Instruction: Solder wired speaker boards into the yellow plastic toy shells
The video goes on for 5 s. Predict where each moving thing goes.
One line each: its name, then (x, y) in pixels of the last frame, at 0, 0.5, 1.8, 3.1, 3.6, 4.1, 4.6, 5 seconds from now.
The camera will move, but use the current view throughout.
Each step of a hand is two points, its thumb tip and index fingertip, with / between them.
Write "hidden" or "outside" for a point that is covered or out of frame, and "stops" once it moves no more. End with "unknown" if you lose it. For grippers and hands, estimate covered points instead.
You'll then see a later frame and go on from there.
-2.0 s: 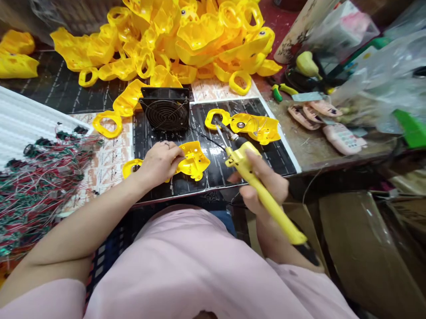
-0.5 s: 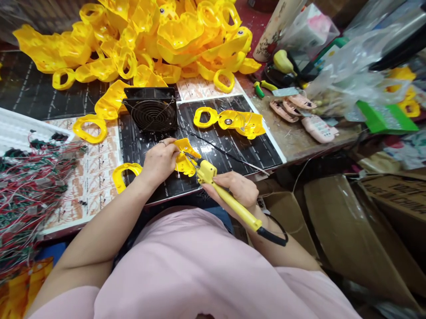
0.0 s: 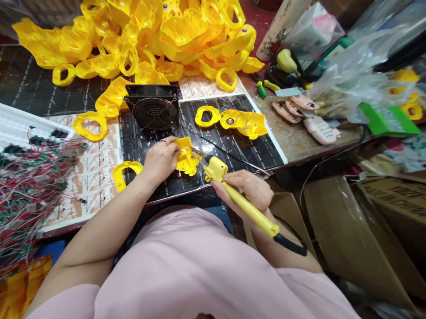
yellow soldering gun: (233, 191) (236, 186) (228, 197) (242, 196) (243, 192) (212, 174) stops
left hand: (176, 152)/(178, 153) (178, 150)/(180, 152) (175, 157)/(177, 160) (178, 158)/(179, 160) (179, 158)/(180, 161) (176, 157)/(180, 157) (174, 155)/(177, 156) (179, 160)/(179, 157)
right hand: (214, 182)/(225, 185) (219, 178)/(237, 157) (209, 193)/(220, 193) (220, 186)/(229, 191) (215, 193)/(233, 157) (191, 179)/(195, 165) stops

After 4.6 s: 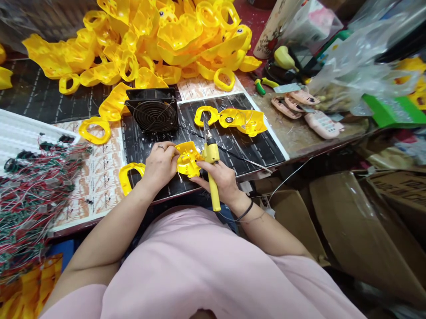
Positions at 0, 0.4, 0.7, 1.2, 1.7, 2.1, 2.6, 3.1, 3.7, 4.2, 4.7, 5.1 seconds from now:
yellow soldering gun: (212, 173) (213, 172) (212, 172) (213, 172) (211, 170) (243, 184) (227, 190) (225, 190) (226, 190) (231, 177) (204, 176) (292, 113)
yellow toy shell with ring handle: (175, 163) (175, 163) (175, 162) (175, 162) (174, 162) (175, 163) (175, 163) (175, 164) (175, 164) (175, 163) (173, 160) (249, 103)
left hand: (174, 155)/(177, 156) (180, 160)/(180, 158) (177, 160)/(179, 154) (179, 160)/(179, 161) (176, 156)/(176, 157) (176, 157)/(178, 160) (176, 159)/(178, 161) (176, 160)/(179, 161) (176, 160)/(179, 161) (176, 160)/(179, 162) (176, 158)/(178, 156) (124, 151)/(122, 147)
right hand: (191, 178)/(194, 164) (191, 177)/(194, 163) (192, 177)/(194, 163) (193, 175)/(196, 164) (193, 171)/(193, 161) (221, 192)/(235, 152) (211, 186)/(218, 183) (207, 188)/(215, 186) (209, 187)/(217, 188) (212, 179)/(211, 161) (189, 179)/(189, 172) (257, 118)/(273, 114)

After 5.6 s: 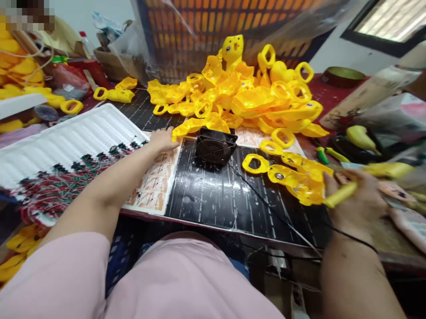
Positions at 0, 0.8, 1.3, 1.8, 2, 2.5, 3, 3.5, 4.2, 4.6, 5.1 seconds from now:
yellow soldering gun: (363, 180) (265, 209) (262, 208) (255, 201) (265, 203) (271, 206) (268, 208) (244, 215) (301, 234) (283, 240) (263, 236)
yellow toy shell with ring handle: (190, 127) (201, 193) (201, 193) (201, 193) (201, 193) (201, 193) (201, 193) (201, 193) (206, 191) stops
small board with red and green wires: hidden (128, 162) (99, 146) (218, 183) (221, 200) (225, 194) (225, 192) (212, 188) (220, 182) stops
left hand: (180, 142)/(172, 129) (137, 168)/(133, 164) (107, 157)/(104, 163) (218, 202)/(212, 205) (221, 209)/(213, 211) (225, 201)/(216, 198) (224, 196)/(219, 192) (217, 165)/(210, 170) (225, 183)/(217, 181) (216, 181)/(216, 182) (218, 181)/(218, 182)
right hand: (321, 170)/(343, 171) (235, 211)/(248, 201) (233, 208)/(243, 200) (218, 201)/(239, 193) (231, 196)/(253, 190) (235, 194)/(258, 188) (233, 198)/(254, 192) (216, 210)/(227, 206) (282, 242)/(286, 209) (259, 223)/(275, 212) (243, 220)/(254, 227)

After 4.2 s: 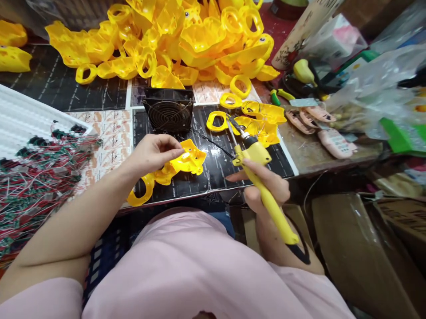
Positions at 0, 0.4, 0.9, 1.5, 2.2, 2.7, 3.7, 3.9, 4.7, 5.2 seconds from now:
yellow soldering gun: (260, 180) (246, 190) (230, 192) (241, 191) (243, 188) (227, 186) (206, 175) (243, 170) (277, 142) (255, 147)
yellow toy shell with ring handle: (170, 168) (173, 166) (174, 167) (174, 167) (173, 165) (173, 167) (170, 163) (192, 155) (254, 115) (258, 116)
yellow toy shell with ring handle: (160, 75) (160, 75) (160, 75) (160, 75) (160, 75) (160, 75) (160, 75) (160, 75) (156, 78) (109, 5)
left hand: (186, 153)/(179, 153) (180, 154)/(182, 155) (183, 153)/(184, 154) (184, 153)/(184, 154) (177, 155)/(179, 157) (178, 158)/(181, 160) (182, 156)/(181, 153) (164, 140)/(160, 118) (148, 86)/(143, 68) (58, 4)/outside
right hand: (245, 193)/(245, 161) (225, 182)/(236, 167) (211, 184)/(221, 187) (221, 181)/(231, 176) (222, 179)/(232, 165) (208, 184)/(218, 184) (192, 174)/(190, 169) (222, 170)/(223, 167) (251, 140)/(263, 133) (236, 146)/(241, 140)

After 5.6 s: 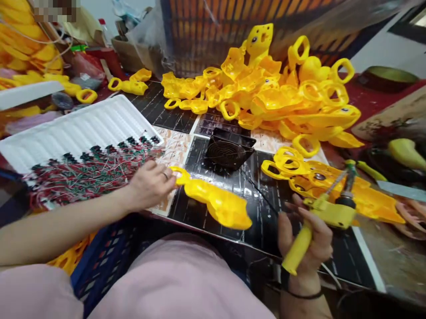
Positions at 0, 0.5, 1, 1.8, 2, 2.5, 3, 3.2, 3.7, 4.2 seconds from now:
yellow soldering gun: (316, 226) (251, 237) (259, 217) (258, 216) (255, 209) (293, 237) (287, 238) (281, 239) (301, 250) (355, 308)
yellow toy shell with ring handle: (208, 197) (205, 211) (206, 202) (211, 203) (211, 203) (211, 203) (211, 203) (211, 203) (211, 203) (216, 199)
small board with red and green wires: hidden hidden (107, 157) (205, 190) (229, 197) (239, 201) (249, 208) (233, 214) (211, 192) (225, 197)
left hand: (178, 183)/(171, 182) (185, 209)/(176, 203) (104, 160)/(108, 160) (183, 173)/(187, 178) (213, 192)/(211, 193) (226, 188)/(231, 182) (259, 207)/(255, 206) (264, 207)/(254, 204) (227, 193)/(221, 192) (225, 194)/(221, 195)
right hand: (275, 213)/(295, 210) (224, 242)/(233, 223) (231, 217)/(242, 208) (224, 211)/(235, 203) (233, 206)/(232, 197) (248, 221)/(278, 228) (246, 219)/(266, 226) (241, 219)/(265, 228) (261, 228)/(276, 232) (325, 284)/(351, 256)

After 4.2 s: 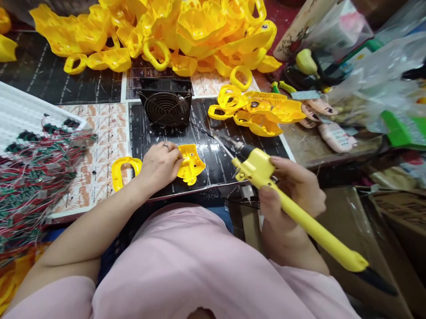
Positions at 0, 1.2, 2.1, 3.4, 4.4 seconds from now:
yellow soldering gun: (276, 193) (235, 201) (247, 198) (248, 194) (232, 199)
right hand: (258, 188)/(271, 157) (212, 188)/(225, 194) (221, 182)/(236, 189) (223, 177)/(233, 168) (210, 190)/(221, 192)

